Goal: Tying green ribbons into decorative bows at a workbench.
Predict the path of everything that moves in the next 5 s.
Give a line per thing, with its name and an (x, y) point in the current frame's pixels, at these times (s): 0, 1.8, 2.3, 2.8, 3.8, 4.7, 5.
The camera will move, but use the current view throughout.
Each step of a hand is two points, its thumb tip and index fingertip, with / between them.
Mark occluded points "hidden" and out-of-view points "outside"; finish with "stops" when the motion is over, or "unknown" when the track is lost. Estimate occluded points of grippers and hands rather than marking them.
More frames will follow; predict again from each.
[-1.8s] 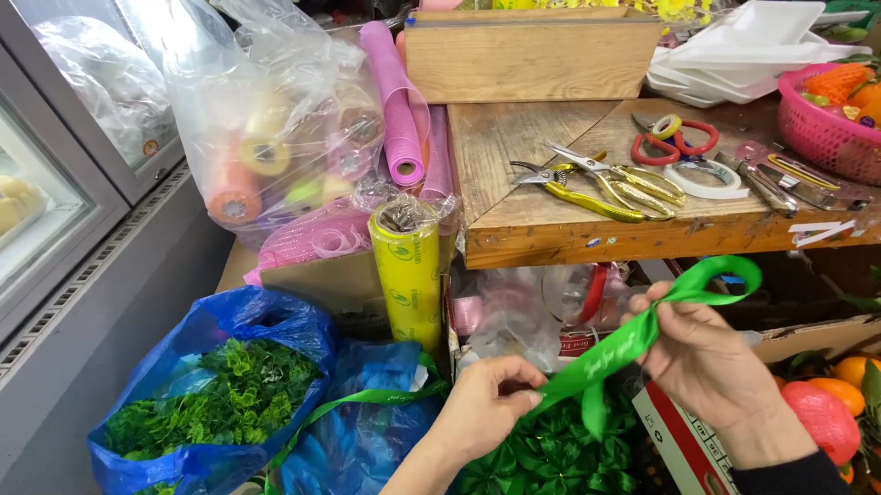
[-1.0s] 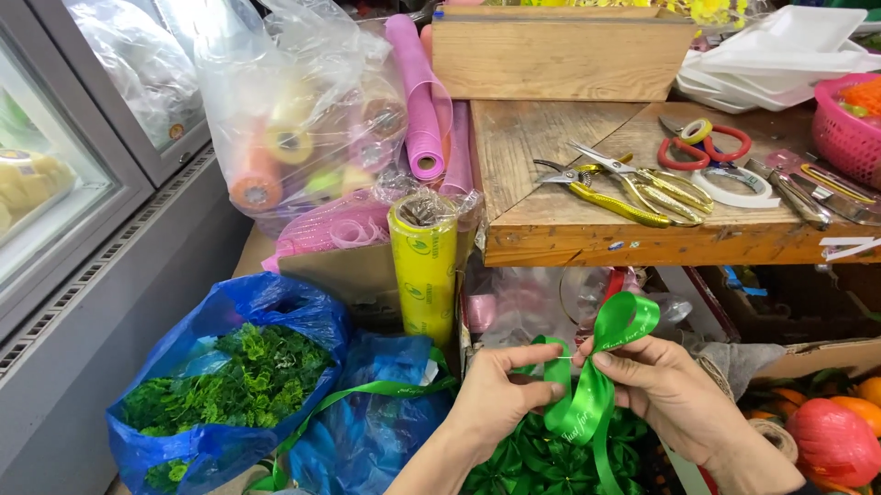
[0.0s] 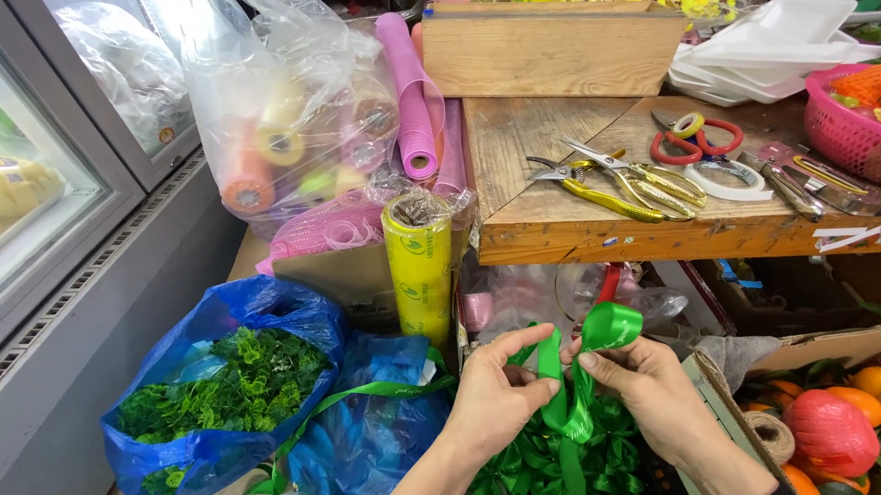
green satin ribbon with white lettering: (584, 368) (706, 425) (620, 335) (615, 350) (606, 357) (597, 359) (593, 359)
left hand: (555, 385)/(558, 328) (570, 402)/(572, 396) (515, 349)/(507, 325) (541, 352)/(537, 313) (568, 371)/(566, 327) stops

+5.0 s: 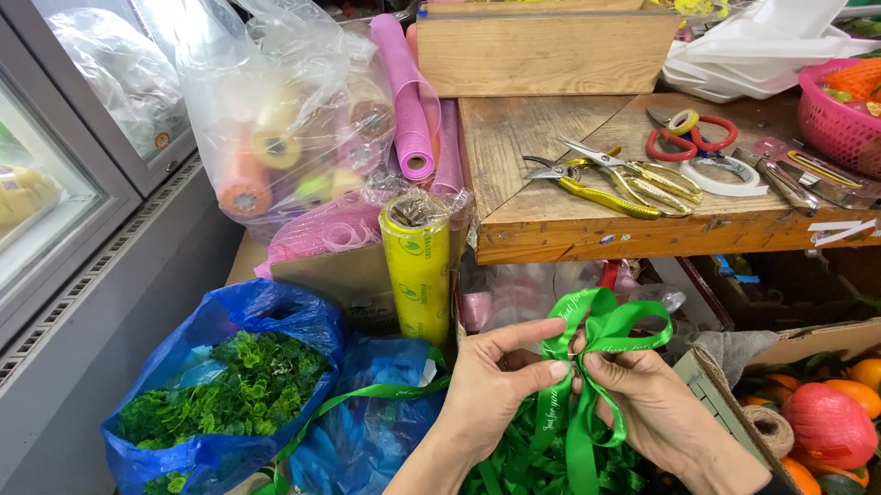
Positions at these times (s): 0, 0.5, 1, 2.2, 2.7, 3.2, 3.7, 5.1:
green satin ribbon with white lettering: (589, 357) (583, 360) (620, 351) (608, 375) (587, 374) (592, 375) (590, 384) (620, 358)
left hand: (569, 371)/(565, 327) (555, 373)/(566, 331) (567, 397)/(564, 308) (550, 385)/(566, 345) (553, 385)/(570, 340) (564, 385)/(575, 338) (572, 394)/(582, 341) (551, 362)/(534, 293)
right hand: (587, 357)/(571, 347) (574, 366)/(561, 343) (601, 338)/(603, 325) (599, 367)/(593, 355) (577, 372)/(569, 369) (583, 363)/(568, 346) (570, 372)/(553, 358) (624, 358)/(612, 356)

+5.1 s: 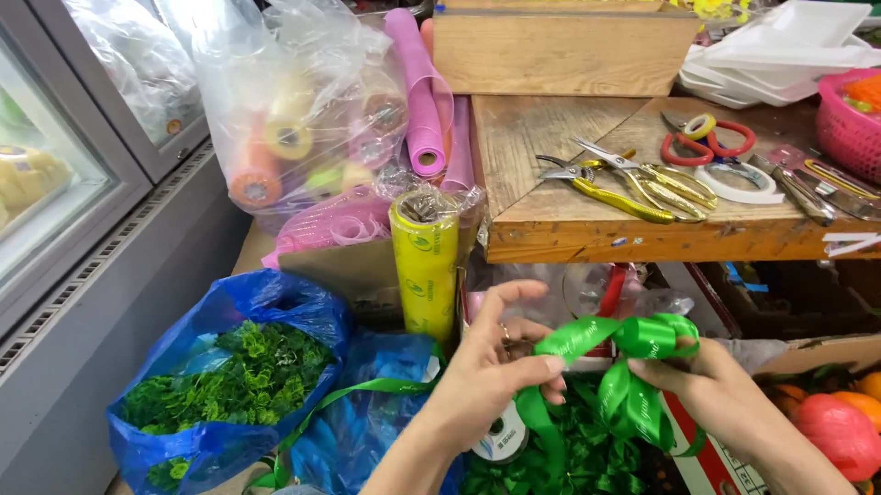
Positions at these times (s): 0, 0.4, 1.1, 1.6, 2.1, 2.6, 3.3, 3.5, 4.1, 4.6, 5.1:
green satin ribbon with white lettering: (626, 360) (618, 366) (613, 368) (600, 372) (645, 350) (650, 383) (618, 378) (612, 381) (608, 376) (596, 379) (592, 371)
left hand: (558, 361)/(542, 291) (559, 363)/(574, 334) (577, 375)/(578, 329) (561, 384)/(588, 340) (562, 399)/(566, 314) (548, 364)/(573, 362) (568, 381)/(578, 355) (571, 383)/(579, 355) (568, 381)/(574, 336) (566, 395)/(587, 347) (571, 358)/(568, 355)
right hand: (629, 361)/(617, 358) (616, 366)/(603, 357) (619, 367)/(599, 350) (582, 376)/(581, 368) (642, 336)/(636, 330) (645, 380)/(623, 362) (614, 369)/(615, 365) (601, 370)/(600, 369) (599, 368)/(590, 352) (582, 376)/(575, 357) (582, 364)/(586, 351)

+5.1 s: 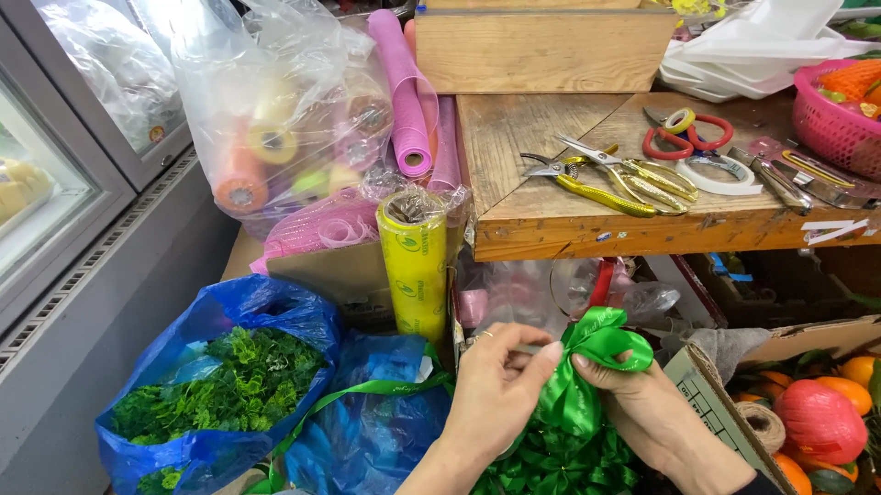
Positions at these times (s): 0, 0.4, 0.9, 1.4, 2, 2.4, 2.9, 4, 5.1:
green satin ribbon with white lettering: (581, 364) (579, 366) (577, 371) (580, 362) (575, 361) (577, 363) (445, 274) (456, 302) (424, 298)
yellow-handled pruning shears: (575, 179) (575, 179) (575, 179) (575, 179) (575, 179) (575, 179) (575, 179) (575, 179) (617, 160)
left hand: (559, 352)/(557, 349) (586, 381)/(558, 368) (564, 364)/(556, 365) (568, 363)/(559, 363) (559, 371)/(549, 372) (566, 368)/(562, 371) (443, 293)/(433, 286) (454, 295)/(446, 297) (421, 284)/(414, 289)
right hand: (572, 358)/(575, 344) (571, 360)/(574, 351) (568, 365)/(580, 357) (575, 354)/(572, 351) (561, 364)/(566, 359) (570, 352)/(568, 344) (589, 292)/(590, 226) (506, 327)/(495, 317) (629, 170)/(628, 171)

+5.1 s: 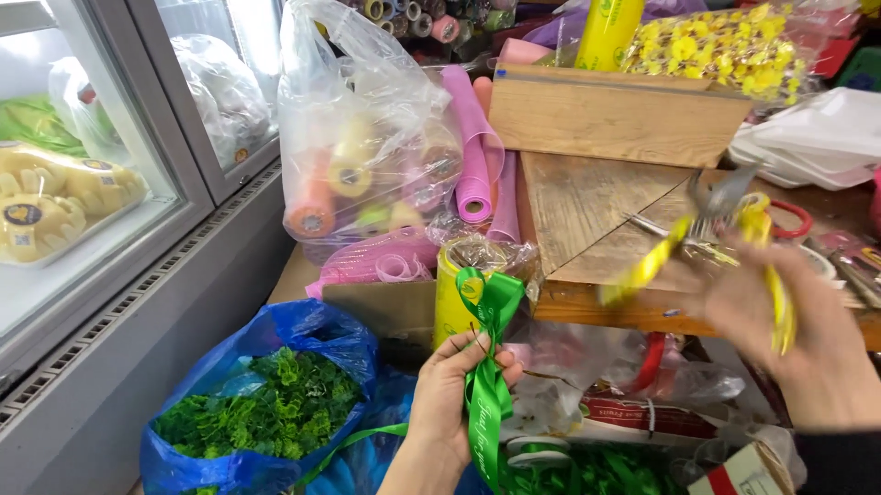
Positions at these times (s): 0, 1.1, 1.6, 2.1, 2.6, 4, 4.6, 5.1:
green satin ribbon with white lettering: (489, 351) (490, 348) (517, 369) (545, 386) (552, 388) (589, 412) (584, 413) (595, 426)
yellow-handled pruning shears: (716, 247) (608, 255) (613, 245) stops
gold twist tie: hidden hidden hidden (578, 376) (573, 389) (622, 396) (591, 400) (621, 395)
left hand: (487, 336)/(479, 340) (487, 338)/(482, 342) (518, 354)/(510, 354) (546, 375)/(539, 373) (552, 377)/(546, 378) (577, 393)/(583, 385) (573, 390)/(574, 385) (593, 399)/(598, 394)
right hand: (721, 257)/(718, 257) (590, 284)/(613, 234) (585, 362)/(575, 361) (593, 393)/(580, 386) (613, 407)/(595, 404) (631, 402)/(612, 389) (606, 430)/(602, 400) (617, 423)/(610, 419)

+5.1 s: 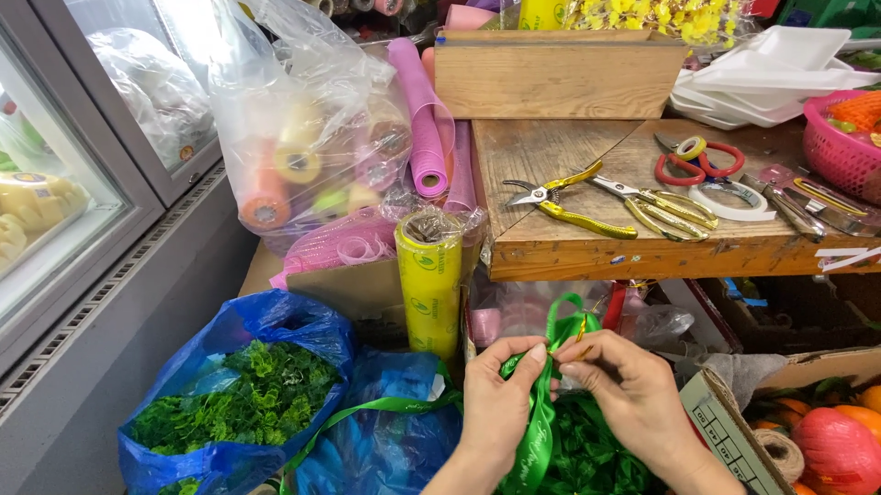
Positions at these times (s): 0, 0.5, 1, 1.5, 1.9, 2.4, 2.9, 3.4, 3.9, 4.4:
green satin ribbon with white lettering: (548, 371) (552, 386) (561, 388) (579, 346) (579, 371) (563, 356) (563, 360) (565, 362) (562, 361) (547, 349)
gold twist tie: (570, 340) (585, 348) (585, 346) (584, 361) (583, 372) (563, 364) (565, 362) (573, 383) (563, 361) (563, 349)
left hand: (544, 347)/(550, 342) (566, 374)/(563, 357) (571, 383)/(573, 364) (577, 376)/(578, 374) (586, 382)/(575, 375) (557, 364)/(556, 354) (559, 366)/(559, 356) (560, 365)/(560, 357) (559, 364)/(557, 357) (545, 356)/(545, 351)
right hand: (568, 366)/(561, 363) (581, 362)/(577, 370) (580, 351)/(579, 364) (584, 381)/(595, 373) (595, 346)/(602, 357) (609, 340)/(588, 347) (575, 368)/(570, 360) (576, 371)/(576, 366) (572, 369)/(573, 369) (591, 360)/(594, 345)

